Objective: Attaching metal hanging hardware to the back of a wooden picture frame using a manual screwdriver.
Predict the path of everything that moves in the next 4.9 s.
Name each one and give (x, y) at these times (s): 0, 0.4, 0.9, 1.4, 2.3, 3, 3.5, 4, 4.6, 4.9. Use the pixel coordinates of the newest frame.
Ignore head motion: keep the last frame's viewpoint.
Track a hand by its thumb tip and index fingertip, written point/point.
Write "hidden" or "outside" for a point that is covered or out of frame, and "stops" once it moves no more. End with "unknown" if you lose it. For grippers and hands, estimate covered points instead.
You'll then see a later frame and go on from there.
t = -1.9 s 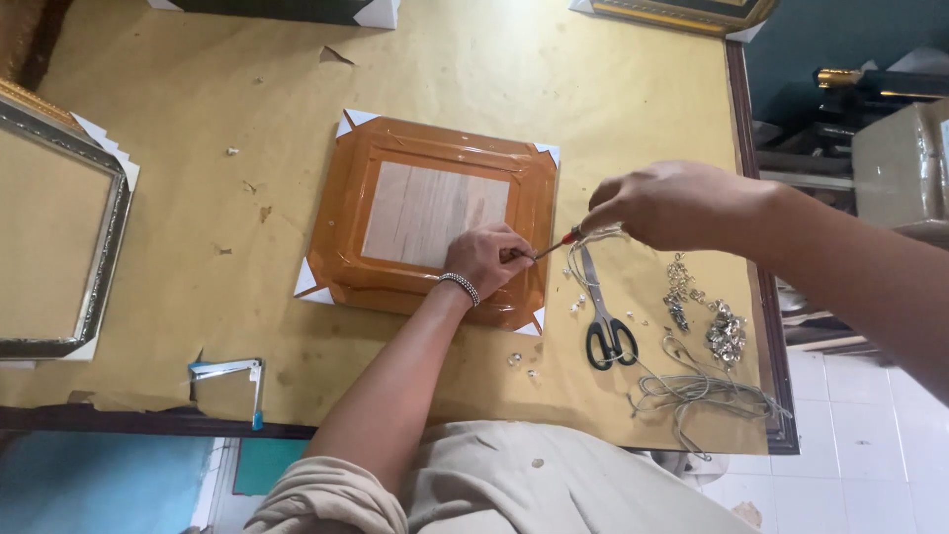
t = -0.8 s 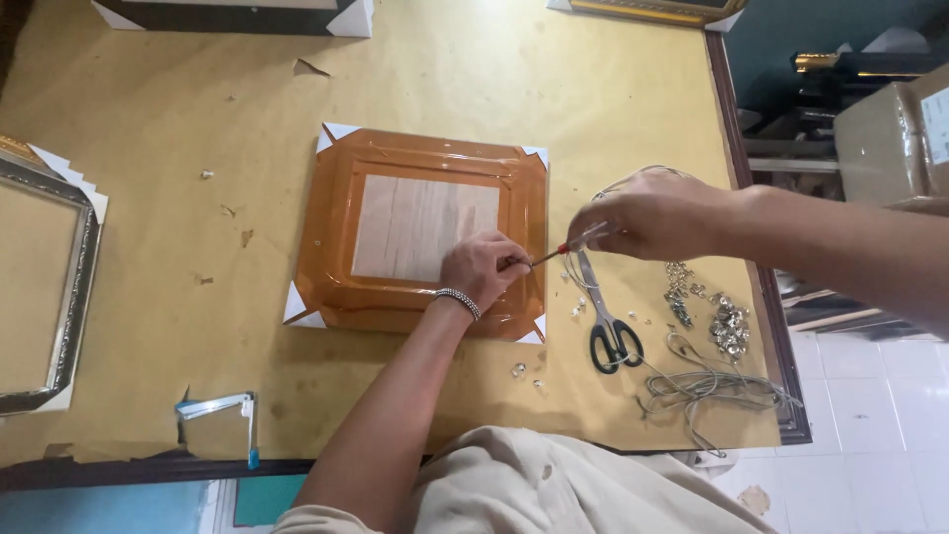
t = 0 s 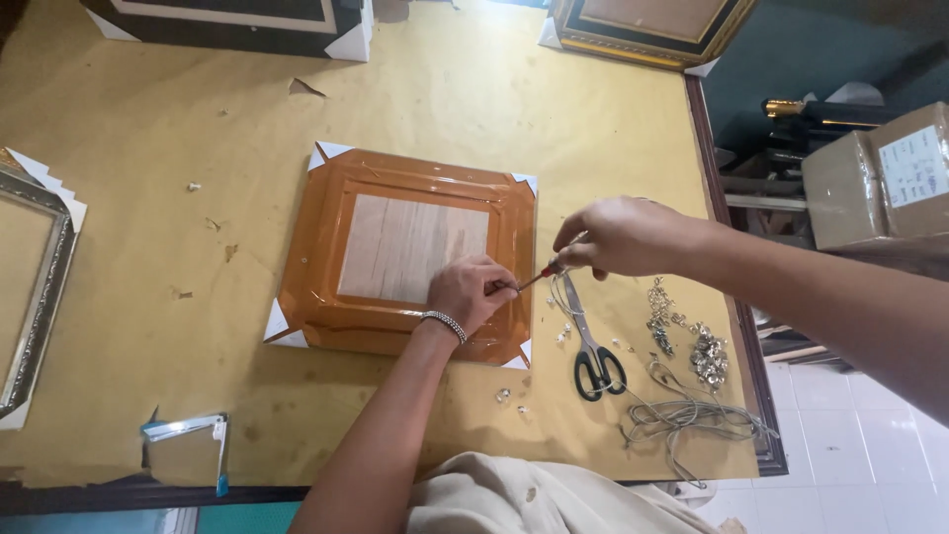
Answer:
right hand: (563, 259)/(556, 258) (566, 258)/(532, 258) (593, 265)/(554, 267) (561, 264)/(562, 258) (575, 276)/(551, 286) (563, 268)/(545, 277) (585, 255)/(549, 273) (575, 270)/(554, 257) (555, 266)/(546, 260) (587, 265)/(564, 276)

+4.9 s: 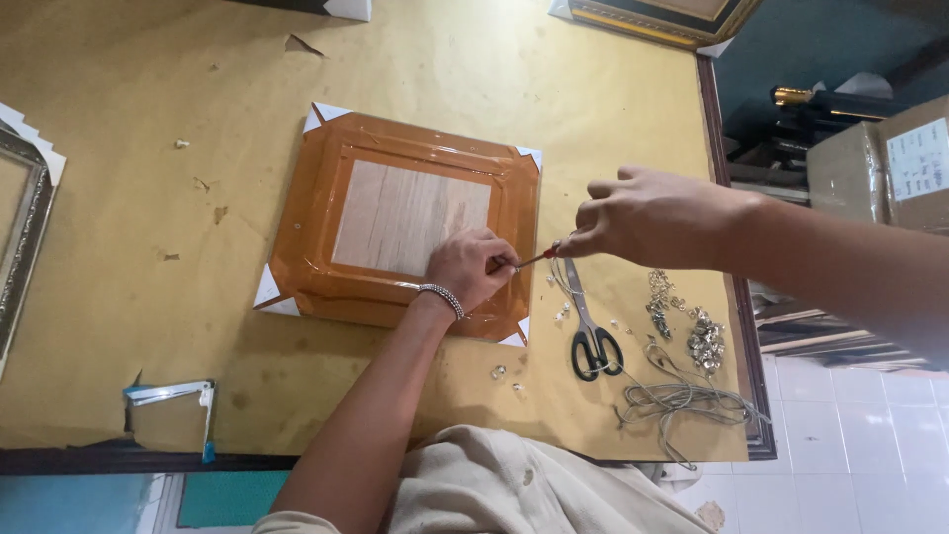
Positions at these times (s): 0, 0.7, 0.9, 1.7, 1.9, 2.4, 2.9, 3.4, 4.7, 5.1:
right hand: (599, 241)/(574, 251) (594, 229)/(564, 247) (557, 257)/(544, 264) (562, 251)/(545, 255) (556, 238)/(551, 240) (583, 251)/(558, 271) (588, 254)/(563, 233) (588, 249)/(550, 265) (586, 248)/(580, 230) (586, 259)/(554, 270)

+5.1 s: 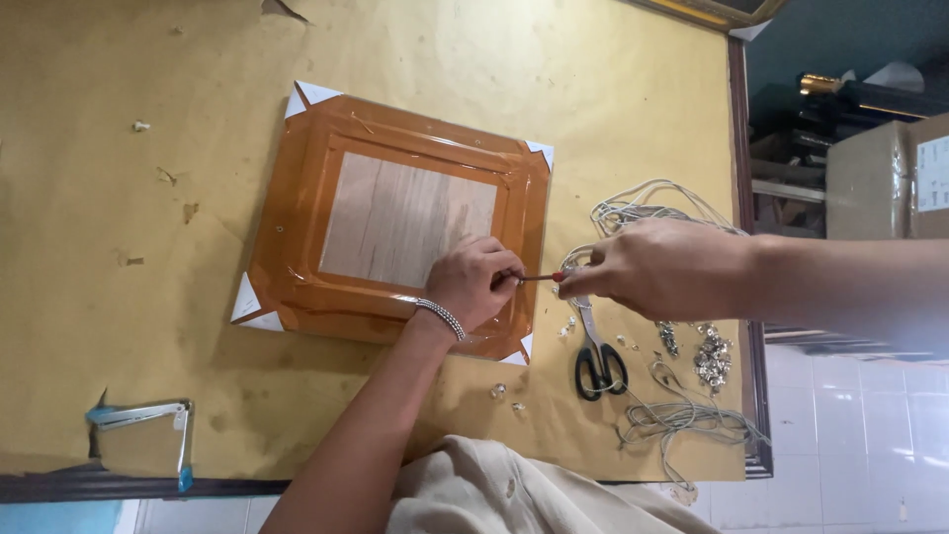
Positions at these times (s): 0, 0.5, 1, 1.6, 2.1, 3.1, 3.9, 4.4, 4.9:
right hand: (600, 284)/(563, 293) (615, 292)/(594, 254) (573, 281)/(559, 276) (608, 284)/(576, 299) (605, 275)/(593, 252) (628, 266)/(576, 274) (600, 284)/(582, 285) (589, 278)/(588, 243) (587, 279)/(573, 282)

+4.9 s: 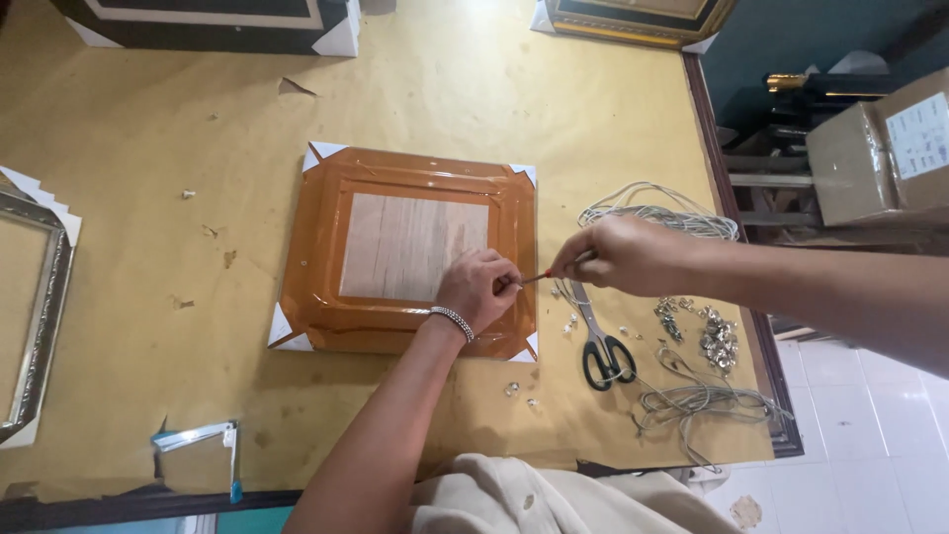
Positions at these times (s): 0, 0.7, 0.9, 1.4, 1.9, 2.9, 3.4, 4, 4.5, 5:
right hand: (568, 269)/(559, 275) (572, 272)/(553, 279) (575, 265)/(563, 263) (576, 273)/(561, 281) (572, 273)/(556, 237) (578, 254)/(566, 266) (564, 266)/(555, 241) (561, 274)/(545, 279) (570, 276)/(566, 284) (553, 241)/(560, 233)

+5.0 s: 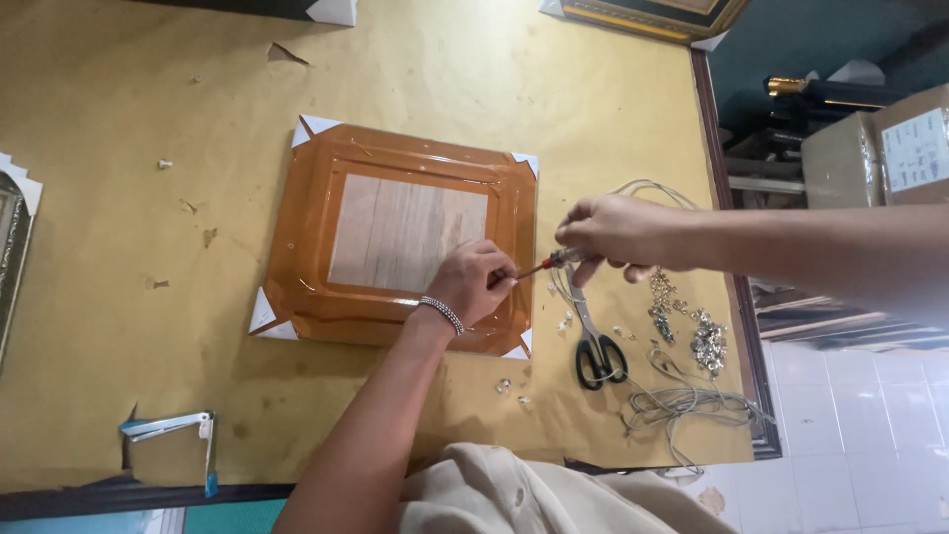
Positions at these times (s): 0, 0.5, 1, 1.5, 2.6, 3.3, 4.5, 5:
screwdriver with red collar and clear handle: (556, 260) (556, 266) (556, 274) (574, 263) (619, 304) (632, 302) stops
small metal hanger with screw: (515, 279) (514, 277) (514, 279) (514, 278) (536, 291) stops
small metal hanger clip: hidden hidden hidden hidden hidden hidden (727, 337) (712, 358)
left hand: (511, 285)/(511, 277) (513, 282)/(512, 279) (512, 284)/(512, 279) (511, 283)/(511, 278) (520, 339)/(533, 340) (665, 382)/(670, 383) (689, 370)/(690, 365) (713, 373)/(696, 355)
right hand: (558, 239)/(563, 230) (569, 272)/(552, 280) (594, 274)/(566, 281) (587, 267)/(580, 236) (617, 356)/(605, 316) (716, 359)/(709, 340) (734, 340)/(728, 331) (731, 360)/(717, 352)

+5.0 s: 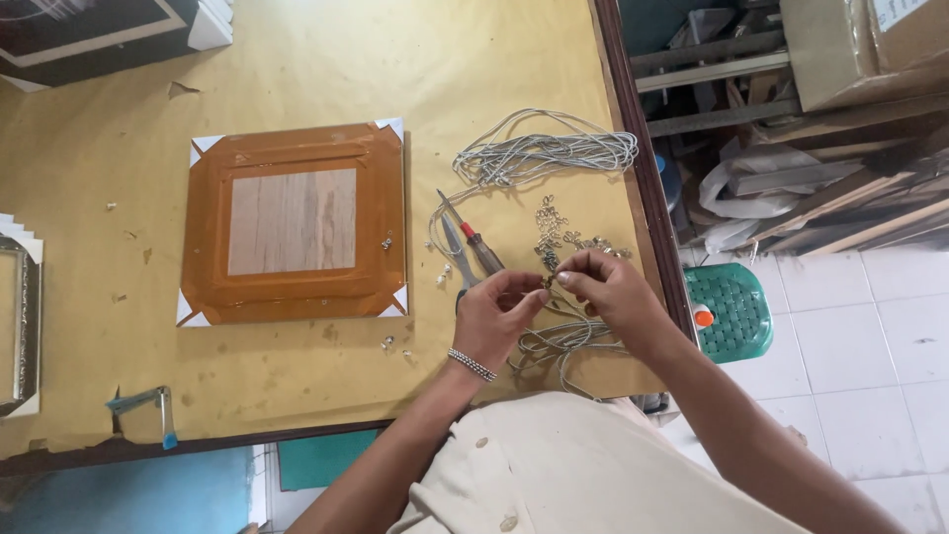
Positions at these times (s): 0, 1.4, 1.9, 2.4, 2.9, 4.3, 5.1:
small metal hanger clip: (550, 282) (520, 285) (514, 287) stops
small metal hanger ring: hidden hidden (575, 243) (532, 285) (519, 294) (521, 285) (514, 290)
left hand: (550, 296)/(541, 281) (515, 293)/(515, 283) (505, 294)/(511, 284) (511, 290)/(506, 273) (507, 294)/(509, 286) (512, 293)/(514, 289) (502, 293)/(503, 290)
right hand: (561, 281)/(557, 275) (580, 253)/(576, 241) (581, 252)/(584, 246) (535, 285)/(535, 279) (527, 295)/(520, 293) (523, 291)/(523, 292) (538, 273)/(538, 268)

